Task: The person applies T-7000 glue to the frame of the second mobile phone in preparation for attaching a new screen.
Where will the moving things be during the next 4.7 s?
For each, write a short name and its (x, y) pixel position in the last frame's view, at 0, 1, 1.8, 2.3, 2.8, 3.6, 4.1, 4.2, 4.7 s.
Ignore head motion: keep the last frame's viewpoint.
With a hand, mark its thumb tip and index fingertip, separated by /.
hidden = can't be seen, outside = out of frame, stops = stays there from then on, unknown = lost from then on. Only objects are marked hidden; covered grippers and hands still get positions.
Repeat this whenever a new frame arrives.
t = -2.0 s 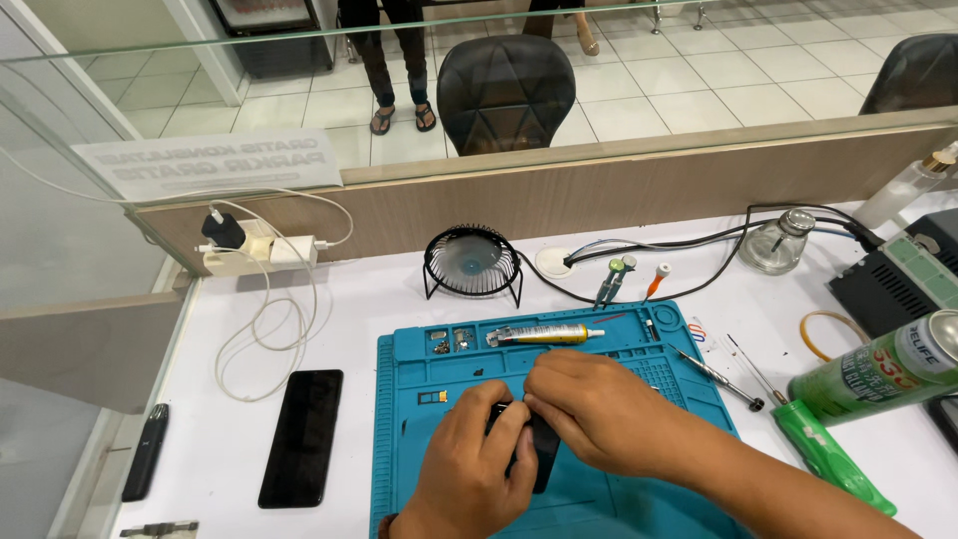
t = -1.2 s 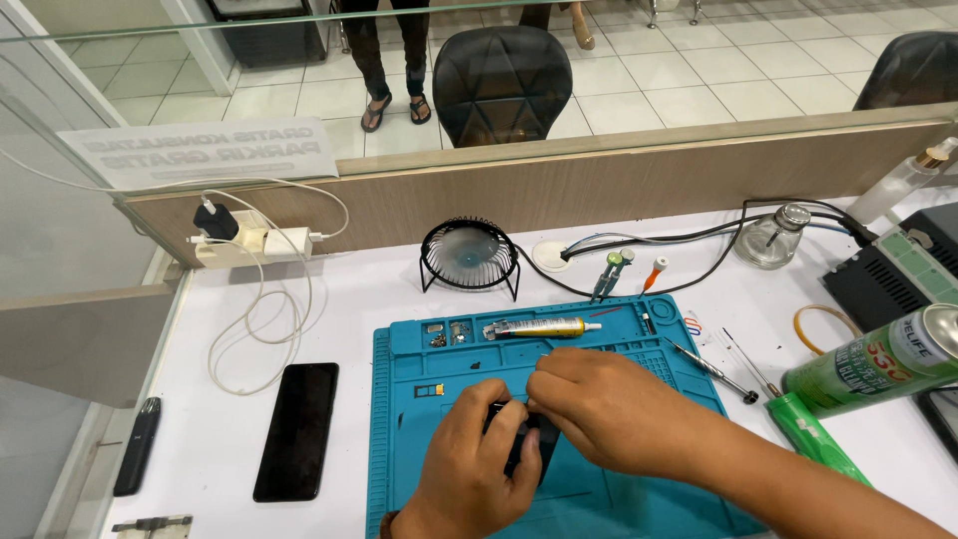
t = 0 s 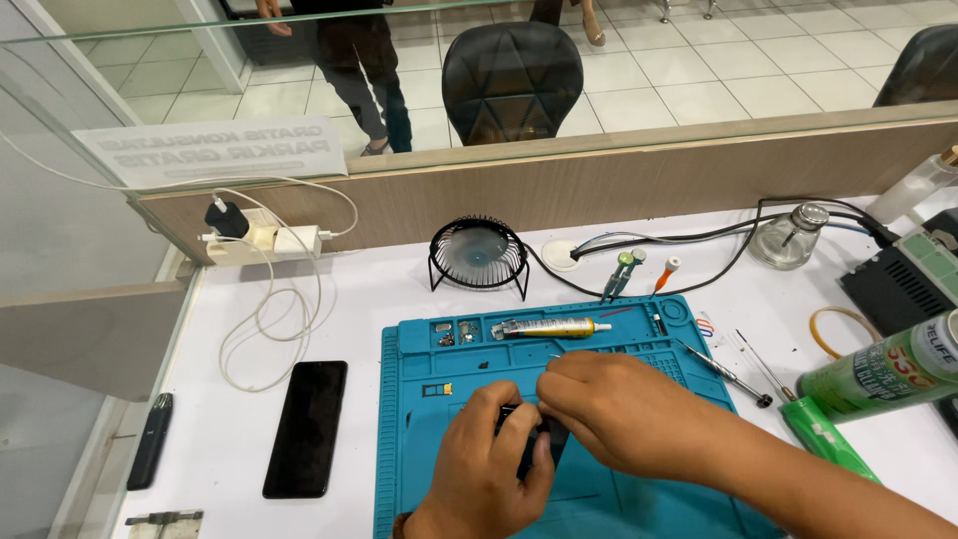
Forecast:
right hand: (549, 408)/(570, 420) (574, 399)/(579, 422) (659, 394)/(666, 422) (561, 426)/(568, 434) (568, 407)/(579, 406) (544, 404)/(551, 406) (546, 404)/(558, 411) (544, 401)/(561, 412) (540, 400)/(570, 412)

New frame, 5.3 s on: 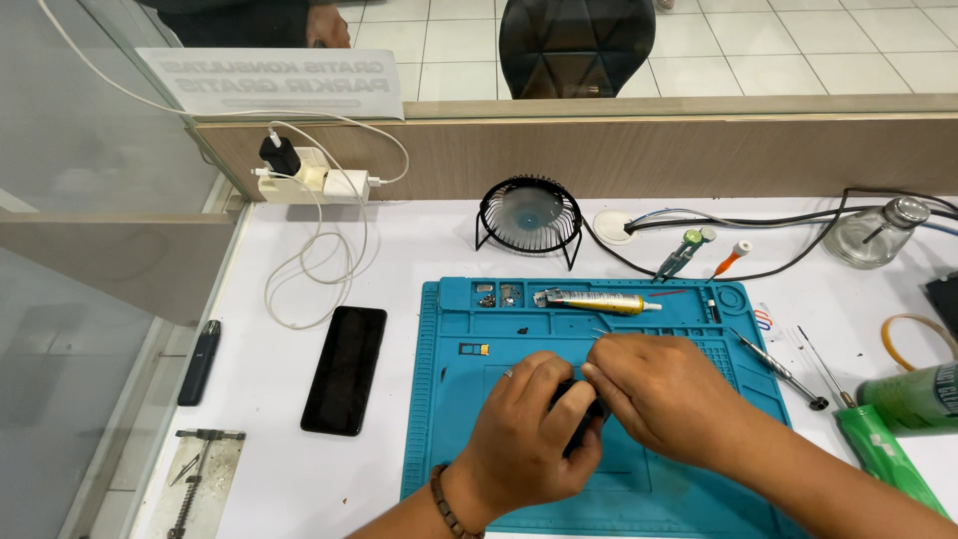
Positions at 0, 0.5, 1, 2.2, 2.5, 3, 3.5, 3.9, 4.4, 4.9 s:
black Vivo phone with glossy back cover: (581, 412) (589, 409) (587, 411) (593, 425) (593, 418) (588, 428) stops
right hand: (589, 373)/(615, 390) (604, 370)/(620, 384) (592, 375)/(623, 387) (619, 376)/(636, 403) (602, 383)/(627, 395) (610, 386)/(622, 402) (596, 395)/(623, 409) (596, 393)/(626, 409) (621, 389)/(651, 418) (623, 381)/(645, 409)

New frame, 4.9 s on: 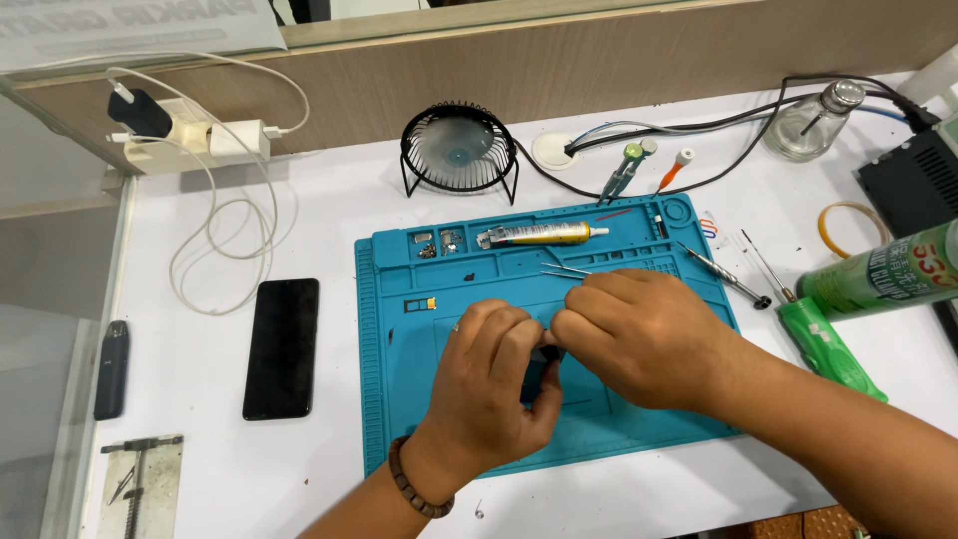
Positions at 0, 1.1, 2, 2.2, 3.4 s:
black Vivo phone with glossy back cover: (539, 368) (532, 369) (535, 365) (534, 365) (517, 353)
left hand: (553, 361)/(542, 338) (545, 355)/(534, 343) (547, 363)/(537, 351) (546, 363)/(535, 352) (489, 329)/(461, 312)
right hand: (567, 316)/(592, 341) (550, 321)/(582, 336) (554, 316)/(545, 329) (551, 317)/(542, 331) (602, 346)/(612, 329)

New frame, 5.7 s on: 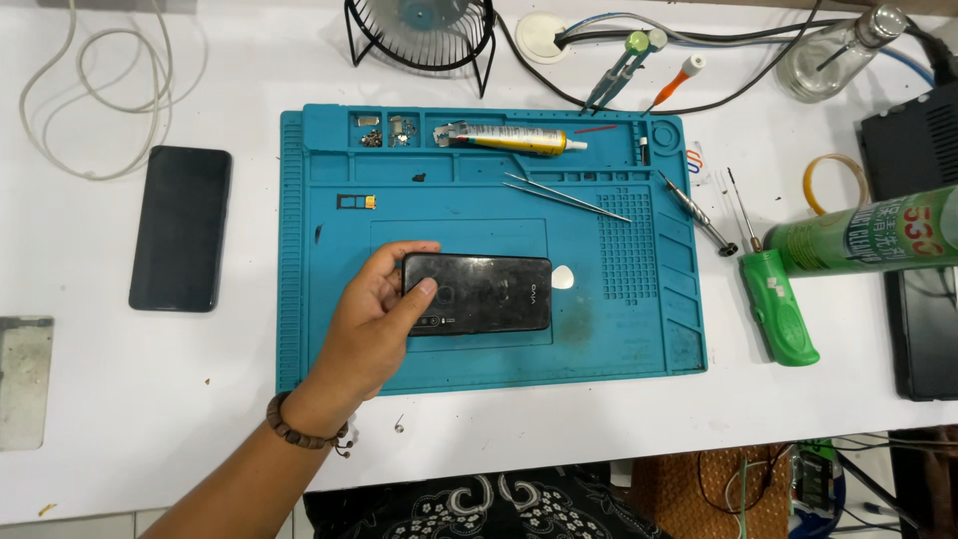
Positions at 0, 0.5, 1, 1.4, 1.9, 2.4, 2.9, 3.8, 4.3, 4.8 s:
black Vivo phone with glossy back cover: (477, 293) (488, 306) (499, 309) (511, 314) (520, 316) (527, 321) (525, 319) (511, 308) (524, 317) (523, 321)
black hot air gun with metal nozzle: hidden hidden (775, 380) (712, 377) (698, 365) (701, 338) (721, 308) (705, 354) (693, 350) (710, 303)
left hand: (426, 282)/(433, 243) (434, 290)/(445, 256) (435, 293)/(462, 263) (441, 306)/(484, 261) (461, 313)/(501, 260) (466, 319)/(506, 264) (464, 318)/(485, 256) (437, 294)/(473, 245) (458, 312)/(486, 249) (454, 322)/(485, 258)

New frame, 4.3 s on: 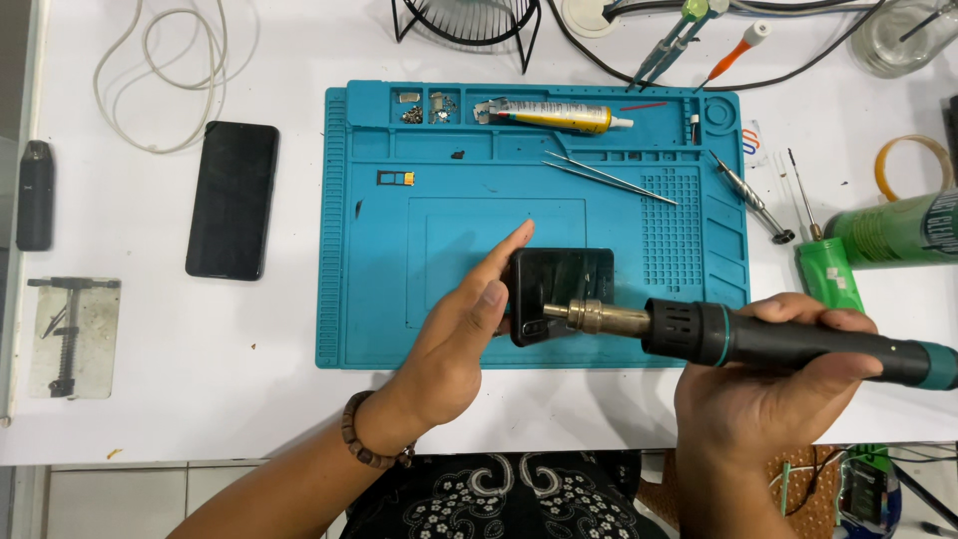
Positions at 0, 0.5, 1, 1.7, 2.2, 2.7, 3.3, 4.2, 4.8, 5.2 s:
black hot air gun with metal nozzle: (741, 337) (762, 289) (784, 300) (750, 359) (755, 328) (754, 342) (767, 361) (793, 334) (797, 315) (798, 301)
left hand: (495, 284)/(525, 225) (491, 294)/(523, 234) (476, 281)/(517, 234) (487, 284)/(516, 229) (511, 301)/(538, 235) (518, 298)/(542, 228) (514, 294)/(539, 230) (494, 294)/(523, 234) stops
right hand: (869, 372)/(834, 322) (896, 306)/(864, 278) (899, 305)/(882, 298) (887, 381)/(850, 333) (905, 369)/(848, 309) (906, 375)/(857, 311) (924, 386)/(869, 328) (911, 331)/(883, 314) (906, 307)/(883, 295) (906, 300)/(883, 292)

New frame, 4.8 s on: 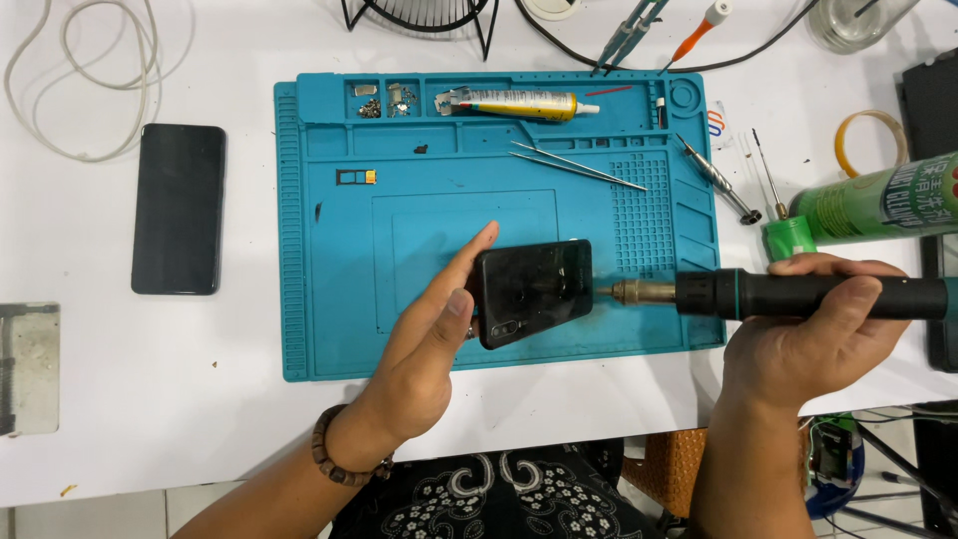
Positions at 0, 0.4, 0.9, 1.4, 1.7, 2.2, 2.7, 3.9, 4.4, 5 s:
black Vivo phone with glossy back cover: (534, 292) (535, 292) (540, 294) (557, 297) (560, 300) (565, 295) (570, 294) (572, 291) (547, 284) (550, 277)
black hot air gun with metal nozzle: (766, 295) (767, 281) (770, 273) (765, 288) (757, 291) (753, 306) (757, 309) (800, 270) (765, 271) (743, 307)
left hand: (464, 296)/(490, 229) (462, 298)/(488, 229) (469, 304)/(501, 239) (495, 309)/(532, 241) (499, 308)/(538, 241) (507, 302)/(544, 237) (508, 301)/(544, 237) (499, 301)/(530, 239) (479, 283)/(527, 231) (480, 276)/(533, 226)
right hand: (870, 283)/(847, 271) (870, 276)/(848, 268) (885, 281)/(859, 262) (907, 318)/(856, 270) (901, 318)/(846, 271) (893, 330)/(841, 279) (901, 336)/(845, 281) (893, 270)/(866, 256) (896, 291)/(848, 255) (877, 317)/(823, 276)

